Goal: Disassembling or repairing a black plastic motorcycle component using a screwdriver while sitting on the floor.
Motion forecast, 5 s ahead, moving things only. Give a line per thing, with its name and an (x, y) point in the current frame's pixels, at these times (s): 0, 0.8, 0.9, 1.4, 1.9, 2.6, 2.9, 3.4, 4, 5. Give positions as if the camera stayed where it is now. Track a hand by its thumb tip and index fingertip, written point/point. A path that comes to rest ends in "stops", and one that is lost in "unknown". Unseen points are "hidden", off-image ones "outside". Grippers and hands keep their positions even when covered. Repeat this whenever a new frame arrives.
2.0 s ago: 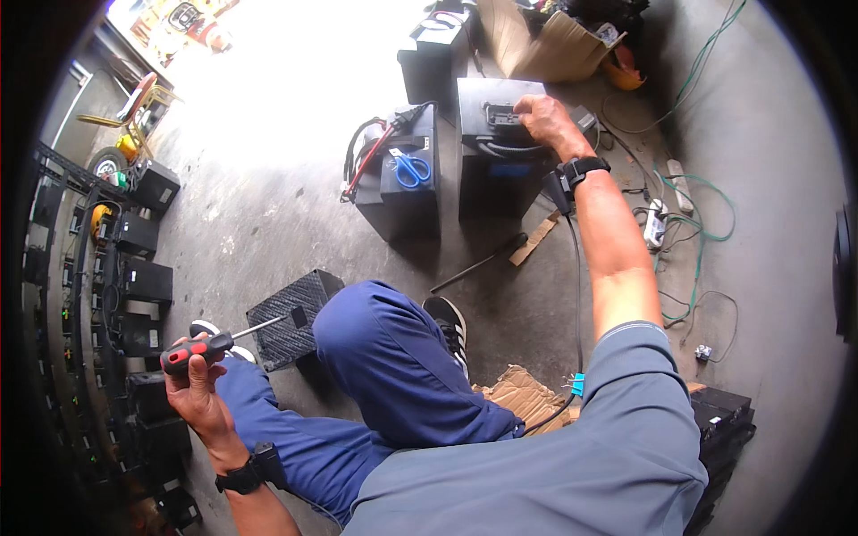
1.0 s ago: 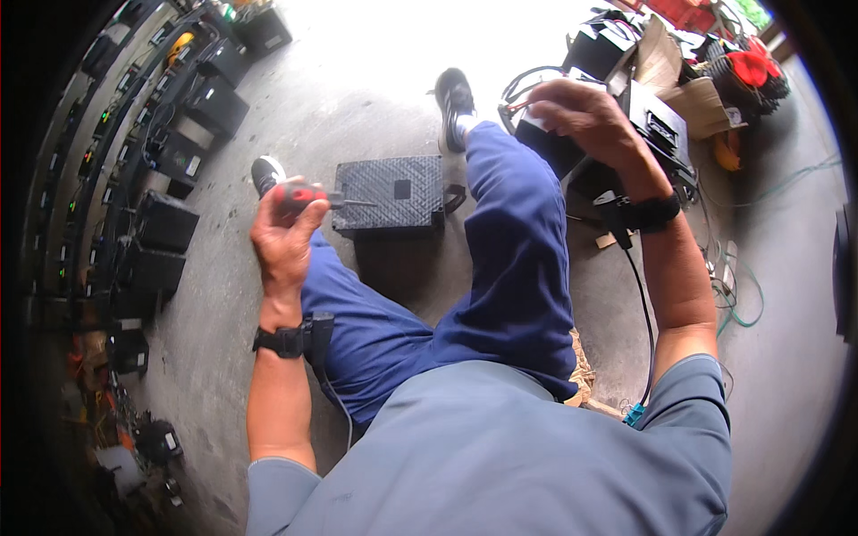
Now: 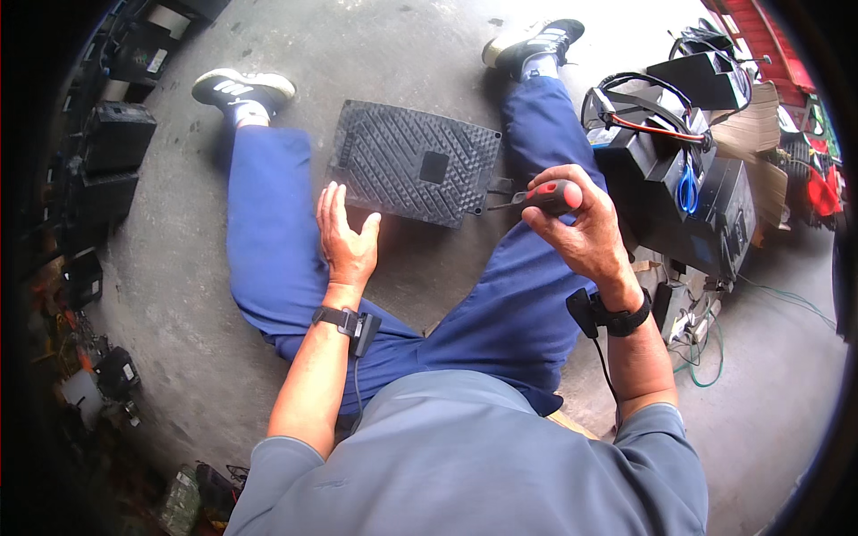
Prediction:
red and black screwdriver: (539, 200) (501, 207) (496, 207) (492, 216) (483, 214) (492, 203) (490, 215) stops
left hand: (372, 216)/(341, 186) (361, 224)/(344, 192) (360, 224)/(343, 193) (359, 224)/(346, 193) (360, 225)/(346, 193) (356, 198)/(322, 182) (351, 197)/(321, 181) (354, 199)/(322, 179) (356, 198)/(326, 178) (359, 200)/(336, 183)
right hand: (526, 217)/(536, 187) (491, 220)/(510, 203) (490, 221)/(511, 206) (511, 228)/(497, 213) (490, 223)/(497, 208) (480, 218)/(506, 197) (493, 228)/(509, 209) (491, 228)/(505, 213) (494, 227)/(497, 216) (503, 239)/(488, 197)

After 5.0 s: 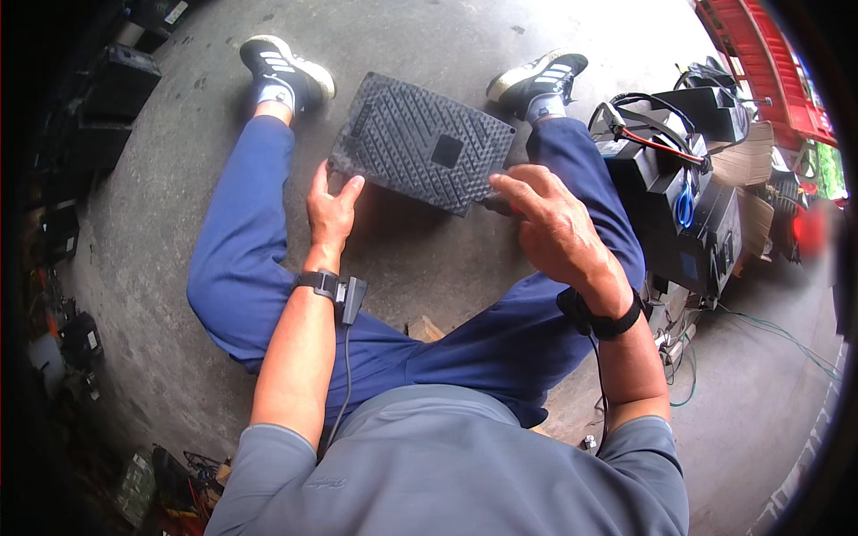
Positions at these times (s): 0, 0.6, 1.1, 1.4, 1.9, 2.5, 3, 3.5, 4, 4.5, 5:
right hand: (509, 227)/(503, 182) (520, 220)/(514, 180) (523, 235)/(515, 182) (522, 222)/(517, 180) (518, 222)/(514, 187) (507, 214)/(507, 182) (522, 224)/(515, 196) (517, 233)/(514, 192) (514, 228)/(507, 195) (519, 229)/(507, 189) (526, 224)/(506, 191)

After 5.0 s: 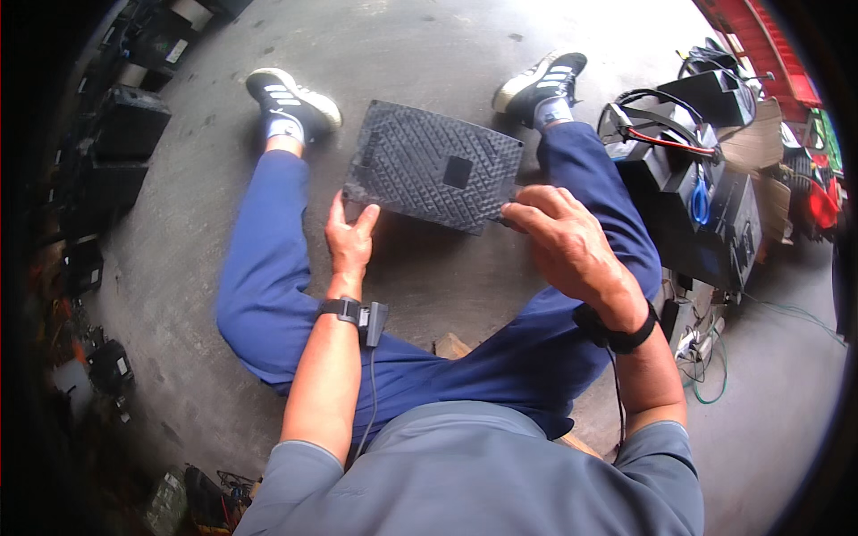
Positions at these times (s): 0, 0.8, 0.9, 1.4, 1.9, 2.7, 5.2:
red and black screwdriver: (511, 220) (511, 225) (511, 221) (512, 224) (510, 223) (516, 222) (501, 183)
left hand: (376, 206)/(354, 188) (376, 206)/(353, 186) (376, 206)/(353, 187) (373, 207)/(352, 189) (373, 207)/(352, 188) (374, 207)/(353, 188) (409, 230)/(412, 233)
right hand: (541, 239)/(517, 209) (530, 240)/(526, 208) (532, 243)/(525, 208) (543, 236)/(515, 201) (527, 243)/(513, 208) (542, 239)/(532, 222) (540, 208)/(542, 188)

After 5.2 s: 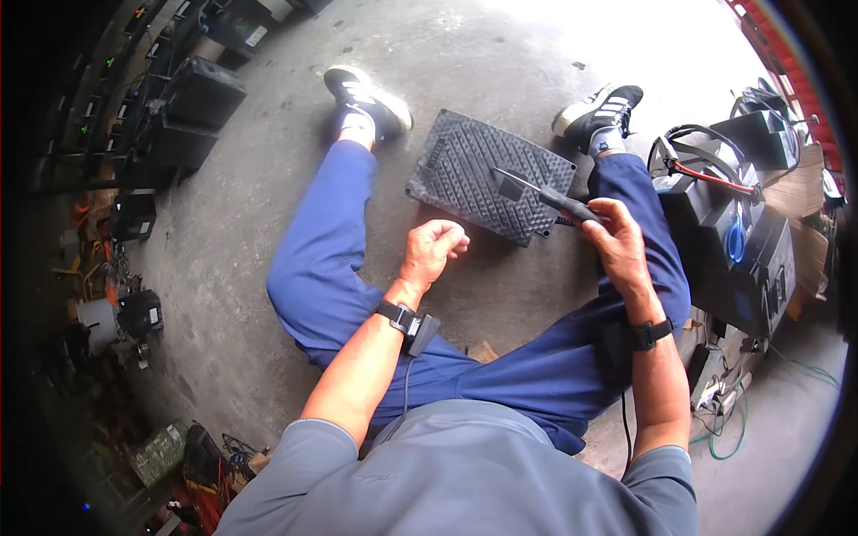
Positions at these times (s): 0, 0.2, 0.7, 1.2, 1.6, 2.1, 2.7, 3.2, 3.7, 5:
red and black screwdriver: (550, 196) (526, 198) (526, 197) (520, 196) (520, 196) (520, 196) (520, 196) (526, 197) (637, 144) (580, 147)
left hand: (460, 229)/(462, 232) (460, 232)/(465, 231) (471, 249)/(473, 244) (482, 265)/(485, 266) (509, 264)/(510, 272) (468, 287)/(466, 287) (459, 285)/(454, 282) (479, 283)/(474, 275) (486, 286)/(482, 279) (489, 282)/(484, 276)
right hand: (584, 224)/(587, 205) (552, 236)/(554, 208) (547, 244)/(556, 198) (485, 285)/(478, 262) (520, 279)/(527, 267) (777, 275)/(779, 268) (679, 248)/(683, 230) (546, 236)/(550, 208) (676, 144)/(675, 132) (591, 166)/(601, 139)

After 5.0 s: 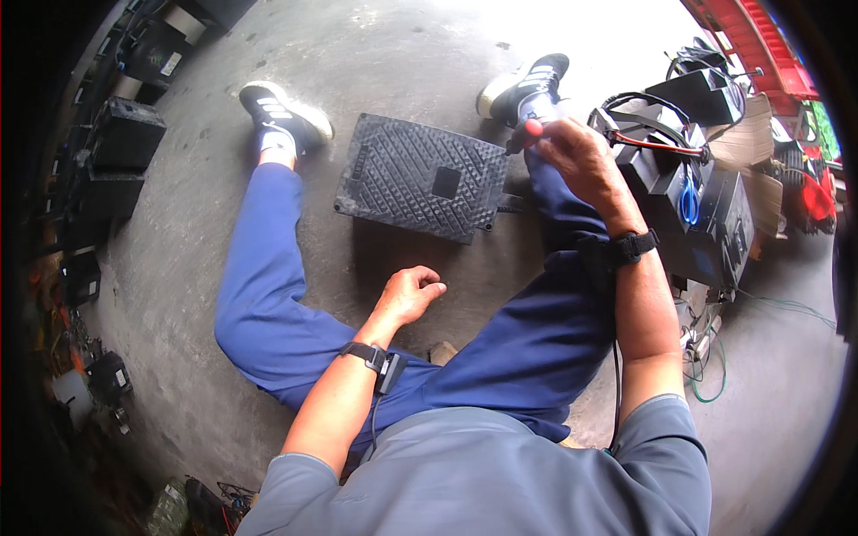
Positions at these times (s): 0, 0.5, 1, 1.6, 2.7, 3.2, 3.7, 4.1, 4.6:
right hand: (533, 156)/(541, 126) (539, 143)/(546, 116) (530, 150)/(534, 117) (541, 145)/(530, 126) (531, 145)/(532, 112) (527, 149)/(538, 106) (570, 144)/(576, 84) (584, 130)/(589, 82) (540, 139)/(559, 80)

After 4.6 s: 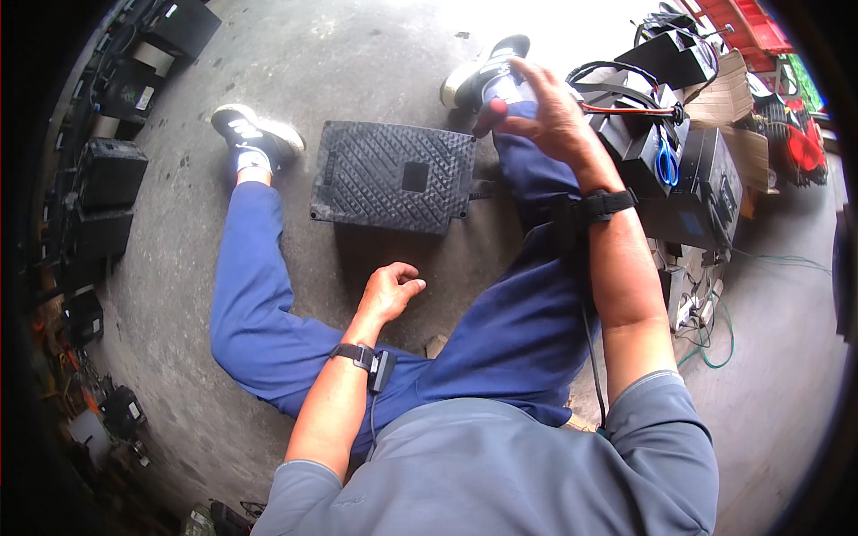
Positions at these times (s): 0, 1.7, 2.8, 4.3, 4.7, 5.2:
right hand: (502, 121)/(512, 60) (491, 129)/(481, 95) (488, 124)/(486, 91) (501, 121)/(492, 87) (503, 128)/(484, 94) (492, 127)/(486, 92)

